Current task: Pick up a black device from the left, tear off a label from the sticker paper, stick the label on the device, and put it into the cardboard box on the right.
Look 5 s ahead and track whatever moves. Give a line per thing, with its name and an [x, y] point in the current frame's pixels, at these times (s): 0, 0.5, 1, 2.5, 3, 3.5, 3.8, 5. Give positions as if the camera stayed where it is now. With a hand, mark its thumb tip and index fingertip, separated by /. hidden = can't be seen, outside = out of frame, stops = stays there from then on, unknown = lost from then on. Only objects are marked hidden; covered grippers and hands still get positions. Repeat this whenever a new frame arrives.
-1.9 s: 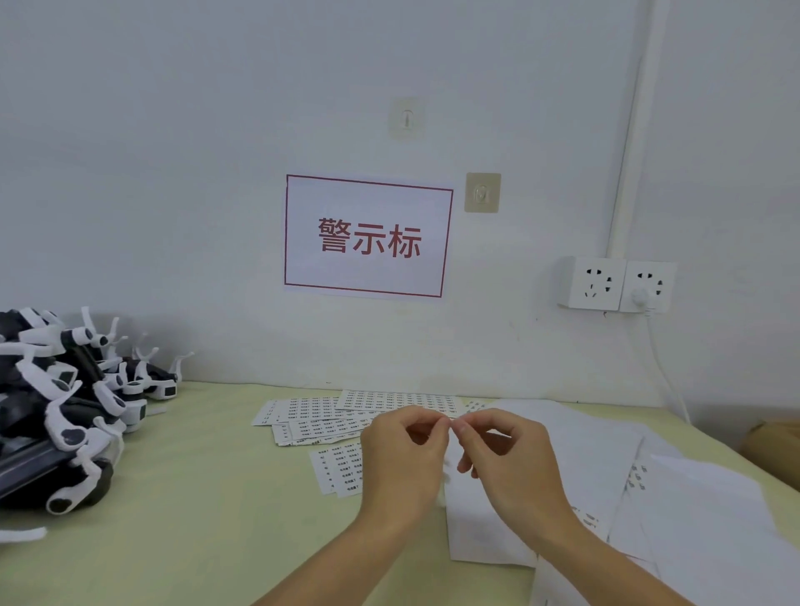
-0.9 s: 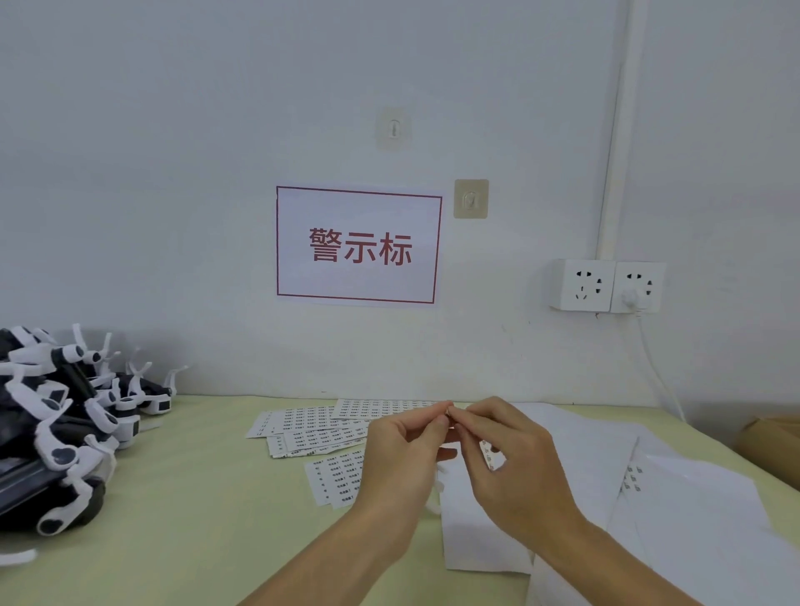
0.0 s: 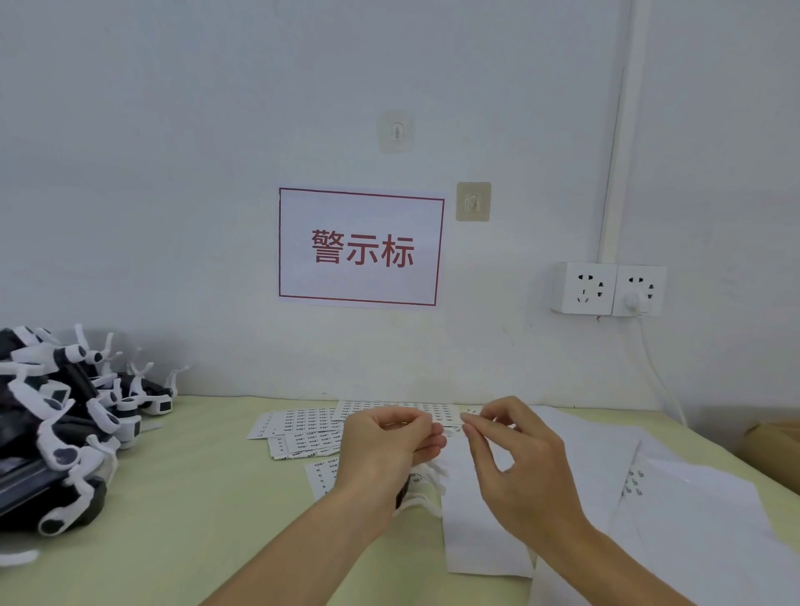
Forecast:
black toy robot dog with white legs: [405, 490] [405, 490] [405, 490] [405, 490] [405, 490] [405, 490] [398, 467] [356, 468]
mostly used white sticker sheet: [475, 512] [475, 512] [475, 512] [475, 512] [475, 512] [475, 512] [475, 512] [479, 471]
left hand: [429, 420]/[431, 421] [372, 392]/[381, 391] [335, 387]/[334, 396] unknown
right hand: [472, 427]/[460, 421] [477, 433]/[466, 433] [472, 442]/[464, 451] unknown

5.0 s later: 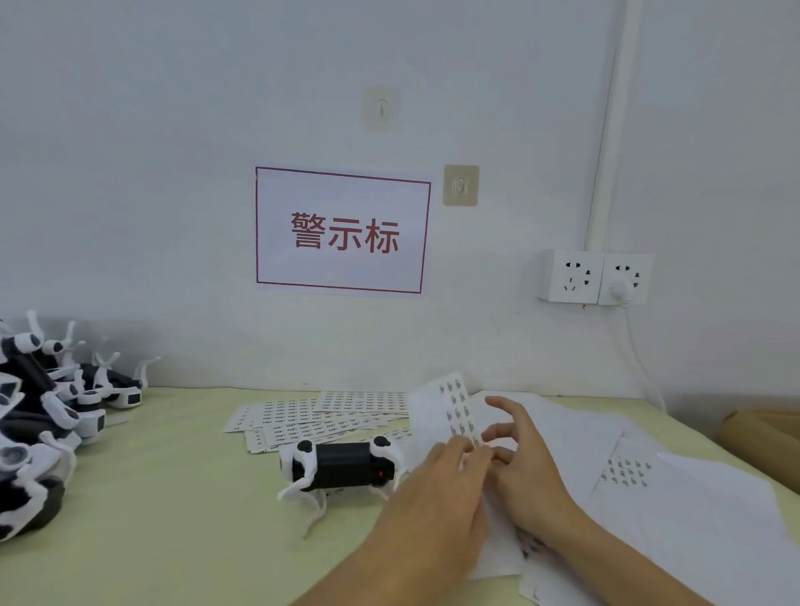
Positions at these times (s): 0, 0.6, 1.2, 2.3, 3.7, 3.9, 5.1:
mostly used white sticker sheet: [465, 465] [464, 482] [464, 492] [465, 506] [462, 508] [459, 501] [466, 500]
left hand: [477, 481]/[493, 437] [458, 462]/[454, 414] [453, 461]/[450, 428] [441, 464]/[444, 463] [433, 458]/[436, 459] [425, 453]/[433, 454] [445, 450]/[446, 438]
right hand: [472, 459]/[478, 400] [462, 437]/[464, 406] [457, 459]/[450, 466] [450, 465]/[443, 476] [452, 470]/[449, 486] [471, 465]/[492, 483] [462, 451]/[458, 460]

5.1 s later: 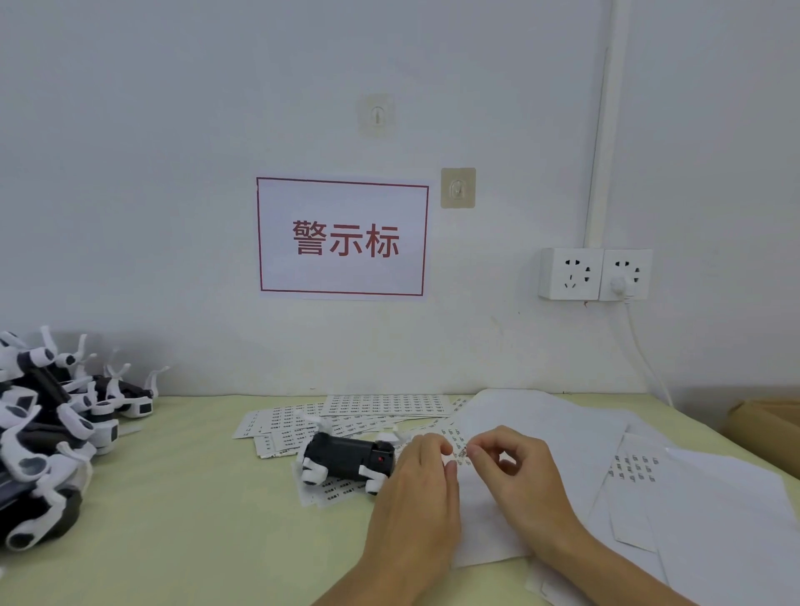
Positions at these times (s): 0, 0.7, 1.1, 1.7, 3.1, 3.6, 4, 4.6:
black toy robot dog with white legs: [349, 457] [349, 457] [349, 457] [349, 457] [383, 443] [392, 413] [387, 336] [373, 322]
small white printed label: [460, 459] [452, 455] [454, 460] [461, 450] [459, 456] [430, 428] [420, 335] [419, 320]
left hand: [451, 450]/[452, 438] [439, 453]/[445, 467] [444, 454]/[451, 469] [354, 407]/[338, 392] [374, 451]/[371, 427] [401, 437]/[403, 417] [426, 366]/[411, 316] [430, 345]/[417, 268]
right hand: [468, 450]/[464, 459] [461, 457]/[453, 459] [459, 458]/[457, 467] [463, 451]/[463, 461] [465, 457]/[463, 465] [439, 428]/[435, 430] [424, 328]/[422, 332] [421, 312]/[416, 318]

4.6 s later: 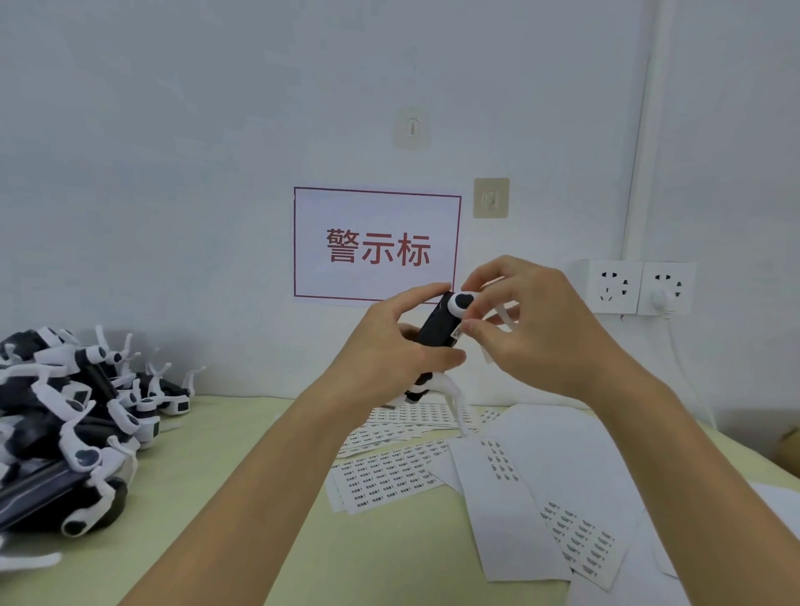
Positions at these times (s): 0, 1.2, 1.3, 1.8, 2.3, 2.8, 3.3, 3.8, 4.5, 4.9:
small white printed label: [458, 331] [446, 318] [447, 318] [441, 312] [441, 312] [438, 311] hidden hidden [454, 327] [457, 336]
left hand: [467, 356]/[456, 279] [448, 318]/[450, 270] [450, 316]/[450, 270] [446, 305]/[446, 259] [446, 304]/[443, 257] [438, 306]/[442, 265] [447, 304]/[446, 263] [450, 312]/[454, 271] [452, 334]/[465, 281] [453, 344]/[458, 287]
right hand: [458, 323]/[455, 329] [452, 312]/[446, 313] [451, 312]/[445, 314] [450, 309]/[444, 308] [451, 303]/[442, 293] [449, 293]/[445, 292] [457, 291]/[448, 262] [468, 281]/[440, 268] [474, 288]/[465, 289] [472, 302]/[447, 295]

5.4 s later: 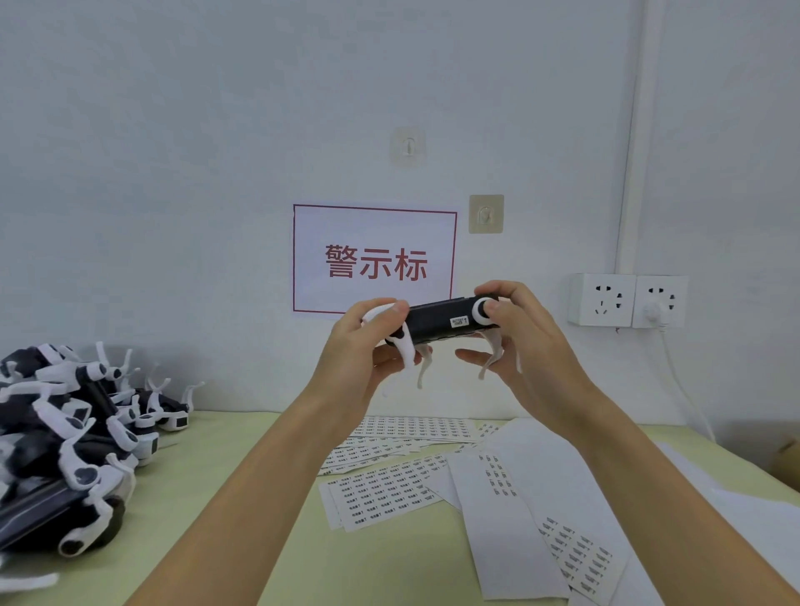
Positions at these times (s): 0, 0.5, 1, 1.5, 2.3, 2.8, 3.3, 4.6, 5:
black toy robot dog with white legs: [438, 320] [442, 317] [460, 357] [546, 374] outside outside hidden hidden hidden
mostly used white sticker sheet: [502, 522] [502, 522] [502, 522] [502, 522] [502, 522] [502, 522] [502, 522] [472, 500] [459, 515]
small white printed label: [459, 321] [464, 322] [480, 358] [569, 364] hidden hidden hidden hidden hidden
left hand: [401, 308]/[405, 318] [406, 299]/[408, 292] [421, 307]/[420, 333] [485, 357]/[497, 365] [620, 540]/[674, 544] [609, 527]/[663, 512] [533, 507]/[574, 494] [194, 395]/[160, 376] [135, 402]/[104, 389]
right hand: [485, 305]/[470, 297] [495, 314]/[482, 304] [489, 339]/[456, 354] [564, 336]/[558, 376] outside outside outside [460, 505]/[444, 500] [458, 502]/[444, 498]

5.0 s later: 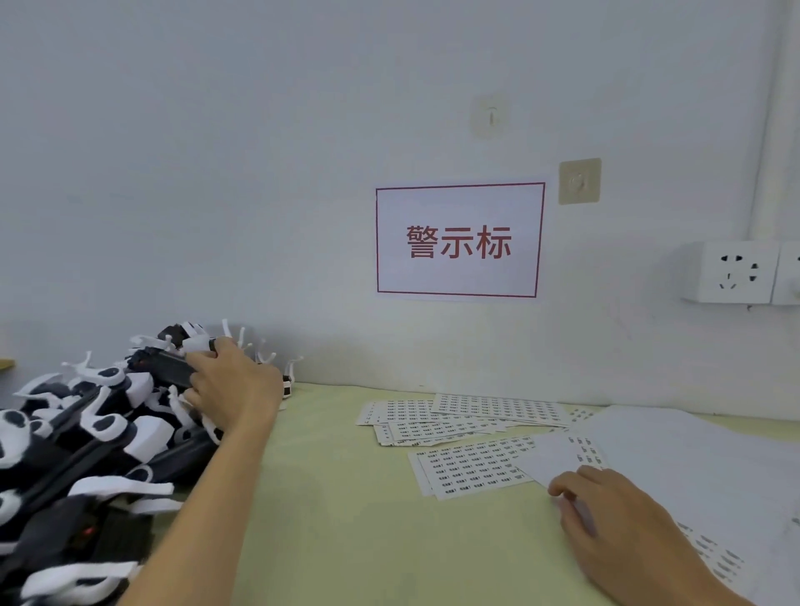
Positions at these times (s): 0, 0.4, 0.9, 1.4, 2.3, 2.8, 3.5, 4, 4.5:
black toy robot dog with white legs: hidden [240, 371] [444, 420] [513, 440] [571, 477] [624, 468] [523, 385] [451, 414] [447, 421]
mostly used white sticker sheet: [569, 472] [569, 472] [569, 472] [569, 472] [569, 472] [569, 472] [569, 472] [569, 472] [626, 499]
left hand: [254, 371]/[230, 358] [280, 367]/[285, 340] [414, 364]/[427, 343] [472, 375]/[480, 360] [545, 417]/[579, 386] [570, 416]/[583, 390] [508, 378]/[475, 353] [440, 428]/[419, 388] [545, 426]/[549, 396]
right hand: [553, 483]/[537, 478] [551, 486]/[535, 483] [556, 485]/[539, 480] [539, 478]/[538, 435] [604, 412]/[560, 461] unknown

